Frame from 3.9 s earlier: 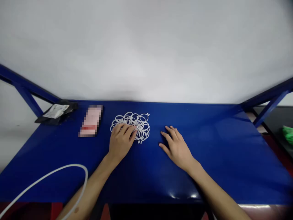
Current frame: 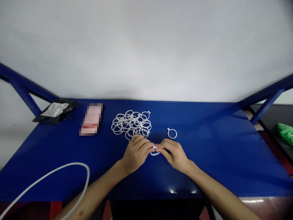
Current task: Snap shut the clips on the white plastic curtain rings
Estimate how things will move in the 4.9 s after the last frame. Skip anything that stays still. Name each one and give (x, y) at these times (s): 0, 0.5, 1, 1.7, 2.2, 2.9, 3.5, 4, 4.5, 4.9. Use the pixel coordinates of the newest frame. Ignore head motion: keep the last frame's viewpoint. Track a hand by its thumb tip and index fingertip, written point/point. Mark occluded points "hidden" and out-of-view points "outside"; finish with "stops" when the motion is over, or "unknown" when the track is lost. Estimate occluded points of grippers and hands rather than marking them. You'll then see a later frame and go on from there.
white plastic curtain ring: (155, 150) (157, 158) (158, 146) (158, 154) (158, 149) (169, 134) stops
white plastic curtain ring: hidden hidden hidden hidden hidden (151, 139) (158, 144) (156, 158) (175, 135) (176, 140)
white plastic curtain ring: hidden hidden hidden hidden hidden hidden (152, 132) (152, 132) (151, 133) (147, 147)
left hand: (153, 146)/(154, 147) (154, 148)/(152, 151) (152, 144)/(152, 146) (156, 150)/(152, 147) (150, 142)/(146, 138) (151, 145)/(152, 146) (154, 146)/(152, 146) (154, 147)/(149, 150) (152, 138)/(152, 138) (147, 140)/(152, 140)
right hand: (158, 150)/(155, 149) (158, 154)/(154, 155) (158, 150)/(156, 140) (158, 151)/(154, 149) (160, 148)/(155, 146) (164, 139)/(159, 134) (162, 140)/(160, 138) (156, 154)/(153, 154) (172, 130)/(169, 125) (158, 146)/(153, 141)

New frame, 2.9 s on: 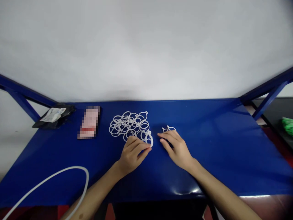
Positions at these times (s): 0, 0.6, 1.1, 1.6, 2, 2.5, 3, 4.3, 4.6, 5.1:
white plastic curtain ring: (149, 140) (156, 145) (155, 159) (174, 134) (175, 140) stops
white plastic curtain ring: hidden (150, 133) (150, 133) (149, 134) (144, 149) (156, 143) (153, 154) (158, 145) (167, 135) (166, 141)
white plastic curtain ring: hidden hidden hidden hidden hidden hidden hidden hidden (144, 138) (149, 148)
left hand: (149, 146)/(150, 147) (152, 147)/(151, 147) (152, 148)/(147, 151) (150, 139)/(150, 139) (145, 141)/(150, 141) (150, 146)/(154, 138) (153, 147)/(151, 143) (151, 146)/(146, 139) (144, 142)/(143, 144) (150, 149)/(151, 151)
right hand: (162, 140)/(157, 135) (160, 141)/(158, 138) (155, 155)/(152, 155) (171, 130)/(168, 124) (156, 147)/(151, 141) (159, 141)/(157, 138) (158, 152)/(153, 151) (161, 143)/(157, 142) (169, 132)/(166, 127) (154, 153)/(151, 150)

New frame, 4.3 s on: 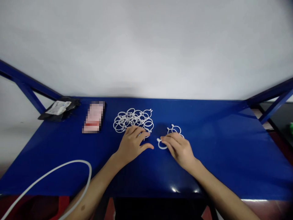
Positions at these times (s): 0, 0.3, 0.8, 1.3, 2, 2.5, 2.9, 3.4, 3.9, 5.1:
white plastic curtain ring: (163, 144) (172, 134) (171, 140) stops
white plastic curtain ring: hidden (148, 136) (153, 146) (157, 148) (158, 151) (165, 137) stops
white plastic curtain ring: hidden hidden hidden (149, 146) (154, 145) (157, 145) (160, 161) (161, 150) (158, 153) (166, 133)
left hand: (154, 144)/(149, 136) (147, 140)/(146, 142) (154, 147)/(154, 149) (156, 150)/(156, 142) (158, 150)/(154, 147) (156, 149)/(155, 151) (156, 152)/(155, 158) (157, 151)/(157, 146) (155, 149)/(158, 150) (150, 138)/(153, 140)
right hand: (165, 142)/(161, 140) (173, 132)/(170, 126) (157, 151)/(155, 148) (161, 145)/(158, 142) (161, 149)/(157, 148) (171, 136)/(165, 130) (155, 156)/(153, 157) (161, 145)/(155, 139) (159, 151)/(155, 146) (166, 138)/(164, 127)

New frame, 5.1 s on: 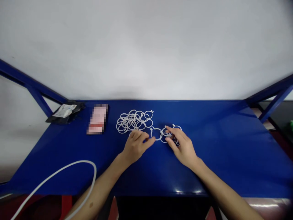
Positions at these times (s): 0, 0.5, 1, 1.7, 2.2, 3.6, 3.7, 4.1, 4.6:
white plastic curtain ring: (156, 134) (160, 149) (158, 155) (164, 138) (164, 138) (164, 138) (164, 138) hidden hidden
white plastic curtain ring: hidden hidden hidden (149, 132) (160, 147) (172, 134) (172, 135) hidden hidden
white plastic curtain ring: hidden hidden hidden hidden hidden (147, 126) (147, 127) (163, 144) (160, 153)
left hand: (151, 138)/(154, 139) (160, 148)/(155, 142) (160, 149)/(155, 143) (149, 137)/(150, 137) (160, 149)/(153, 142) (146, 132)/(147, 129) (147, 133)/(148, 129) (154, 144)/(160, 149) (160, 150)/(158, 145)
right hand: (167, 137)/(165, 127) (162, 144)/(160, 142) (160, 153)/(157, 152) (165, 139)/(162, 132) (164, 144)/(160, 140) (170, 135)/(167, 130) (169, 136)/(165, 131) (165, 140)/(162, 136) (160, 149)/(160, 147)

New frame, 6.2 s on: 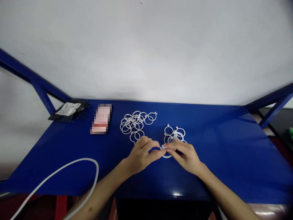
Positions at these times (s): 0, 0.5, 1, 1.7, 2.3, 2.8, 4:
white plastic curtain ring: (140, 135) (140, 135) (140, 135) (165, 151) (165, 156) (165, 151) hidden
white plastic curtain ring: (135, 137) (135, 137) (135, 137) (135, 137) (135, 137) (135, 137) (160, 152)
left hand: (158, 149)/(164, 151) (166, 156)/(162, 148) (162, 152)/(158, 145) (155, 148)/(160, 151) (162, 151)/(158, 148) (159, 146)/(155, 148) (159, 149)/(160, 146)
right hand: (168, 150)/(163, 147) (165, 153)/(163, 152) (167, 153)/(165, 153) (168, 148)/(164, 138) (167, 152)/(162, 149) (167, 150)/(162, 147) (164, 151)/(162, 144)

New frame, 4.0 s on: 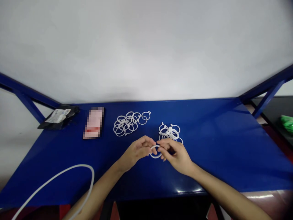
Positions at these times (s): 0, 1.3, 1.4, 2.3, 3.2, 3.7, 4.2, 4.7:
white plastic curtain ring: (156, 152) (159, 157) (159, 156) (173, 132) hidden hidden hidden hidden
white plastic curtain ring: (142, 120) (142, 120) (142, 120) (143, 120) (165, 145) (165, 154) (178, 133) hidden
white plastic curtain ring: (146, 116) (146, 116) (146, 116) (146, 116) (146, 116) (146, 116) (146, 118) (161, 141)
left hand: (153, 149)/(155, 146) (158, 154)/(155, 151) (157, 151)/(154, 151) (143, 126)/(143, 125) (159, 145)/(155, 143) (160, 146)/(156, 144) (148, 122)/(147, 123) (163, 151)/(162, 152)
right hand: (159, 150)/(157, 144) (160, 154)/(157, 150) (161, 154)/(156, 151) (172, 131)/(168, 125) (166, 142)/(160, 138) (162, 151)/(157, 149) (173, 130)/(170, 124) (166, 142)/(163, 139)

